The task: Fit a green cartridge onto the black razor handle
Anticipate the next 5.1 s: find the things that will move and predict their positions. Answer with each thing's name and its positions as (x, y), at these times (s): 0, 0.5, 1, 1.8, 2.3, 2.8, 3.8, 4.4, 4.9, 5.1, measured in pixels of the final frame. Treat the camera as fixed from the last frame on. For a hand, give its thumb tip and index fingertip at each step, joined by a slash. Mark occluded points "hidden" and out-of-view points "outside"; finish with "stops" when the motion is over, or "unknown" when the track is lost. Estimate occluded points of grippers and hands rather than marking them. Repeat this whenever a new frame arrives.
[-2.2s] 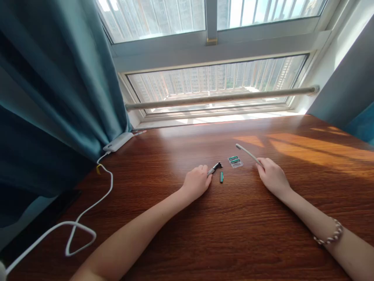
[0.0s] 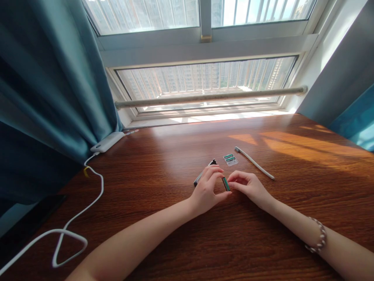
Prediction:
green razor cartridge: (226, 183) (227, 186) (233, 158) (232, 162) (233, 163) (233, 162) (215, 177) stops
green razor cartridge: (229, 156) (229, 156) (229, 156) (229, 156) (229, 156) (229, 156) (212, 163) stops
clear plastic cartridge tray: (231, 160) (231, 160) (231, 160) (231, 160) (231, 160) (230, 159) (213, 169) stops
left hand: (230, 194)/(226, 179) (230, 196)/(228, 181) (228, 196)/(228, 179) (228, 198)/(230, 181) (228, 198)/(230, 181) (227, 196)/(230, 183) (206, 162)/(217, 163) (206, 163)/(217, 163) (208, 163)/(218, 165) (208, 163)/(219, 165)
right hand: (229, 185)/(228, 184) (229, 184)/(230, 186) (233, 157)/(234, 158) (232, 160)/(233, 161) (233, 159)/(233, 160) (237, 167)/(228, 153) (219, 159)/(216, 161) (217, 160)/(214, 163) (215, 164)/(217, 165) (216, 161)/(218, 162)

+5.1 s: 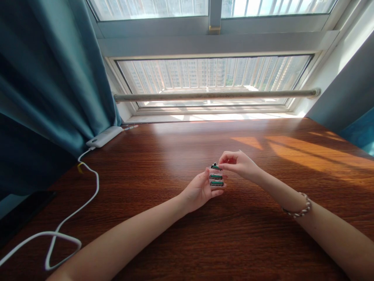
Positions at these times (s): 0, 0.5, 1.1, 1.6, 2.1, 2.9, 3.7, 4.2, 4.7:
white toothbrush: (264, 174) (264, 174) (264, 174) (264, 174) (264, 174) (256, 160) (251, 168) (254, 168) (250, 170)
green razor cartridge: (217, 184) (216, 182) (217, 180) (233, 162) stops
green razor cartridge: (216, 168) (231, 174) (231, 174) (231, 174) (231, 174) (231, 174) (236, 178) (240, 186) (233, 185)
clear plastic cartridge tray: (216, 178) (216, 177) (216, 175) (232, 159) stops
left hand: (209, 168)/(221, 171) (211, 168)/(222, 172) (208, 168)/(220, 169) (215, 175)/(228, 180) (219, 178)/(230, 184) (222, 192)/(228, 192) (233, 183)/(232, 182) (244, 208)/(240, 185) (240, 198)/(235, 181)
right hand: (219, 167)/(220, 167) (233, 172)/(234, 174) (216, 185)/(212, 170) (233, 167)/(230, 155) (234, 164)/(229, 150) (263, 167)/(262, 167) (244, 179)/(243, 184) (246, 182)/(244, 189) (260, 171)/(246, 179)

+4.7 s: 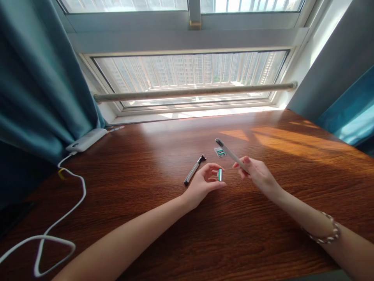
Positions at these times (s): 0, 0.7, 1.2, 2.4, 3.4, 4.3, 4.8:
white toothbrush: (234, 158) (233, 172) (232, 174) (232, 173) (235, 169) (233, 172) (235, 168)
green razor cartridge: (220, 175) (214, 179) (214, 179) (214, 174) stops
left hand: (227, 185)/(222, 171) (221, 187)/(215, 173) (221, 188)/(213, 174) (219, 183)/(214, 170) (220, 185)/(214, 171) stops
right hand: (243, 158)/(232, 167) (246, 176)/(237, 166) (244, 177)/(236, 167) (245, 176)/(238, 168) (247, 174)/(242, 165) (246, 174)/(240, 166) (247, 173)/(244, 166)

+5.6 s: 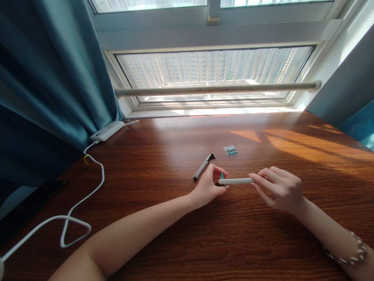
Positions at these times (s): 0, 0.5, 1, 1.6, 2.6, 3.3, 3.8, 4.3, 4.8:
white toothbrush: (242, 181) (246, 176) (246, 170) (245, 173) (236, 166) (238, 166) (243, 170) stops
left hand: (232, 189)/(226, 176) (231, 184)/(224, 173) (230, 184)/(226, 170) (230, 185)/(226, 170) (233, 191)/(230, 176) (233, 191)/(232, 173) (229, 182)/(225, 168) stops
right hand: (255, 184)/(250, 176) (260, 181)/(257, 175) (260, 176)/(255, 171) (258, 177)/(253, 171) (231, 180)/(231, 183) (232, 178)/(231, 183) (254, 175)/(249, 171) (253, 173)/(251, 168) (254, 173)/(253, 167)

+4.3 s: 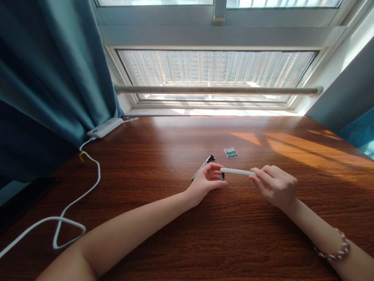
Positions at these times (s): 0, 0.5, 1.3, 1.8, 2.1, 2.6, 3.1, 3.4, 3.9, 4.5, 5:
white toothbrush: (242, 172) (243, 171) (243, 171) (243, 178) (245, 167) (243, 176) (239, 180) (239, 179) (241, 174) stops

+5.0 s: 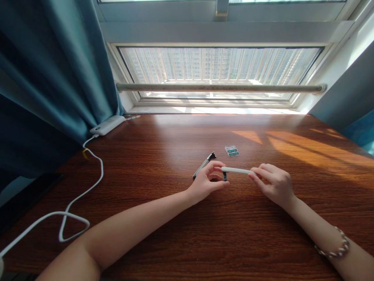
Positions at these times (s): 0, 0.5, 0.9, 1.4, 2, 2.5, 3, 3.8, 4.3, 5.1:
white toothbrush: (243, 171) (243, 171) (242, 173) (243, 170) (243, 175) (244, 169) (245, 169) (243, 173) (244, 167) (238, 160)
right hand: (251, 175)/(251, 174) (252, 175)/(252, 174) (251, 177)/(250, 174) (253, 175)/(252, 172) (253, 178)/(251, 174) (254, 174)/(253, 171) (255, 174)/(254, 171) (254, 176)/(252, 173) (255, 173)/(254, 171) (230, 175)/(232, 179)

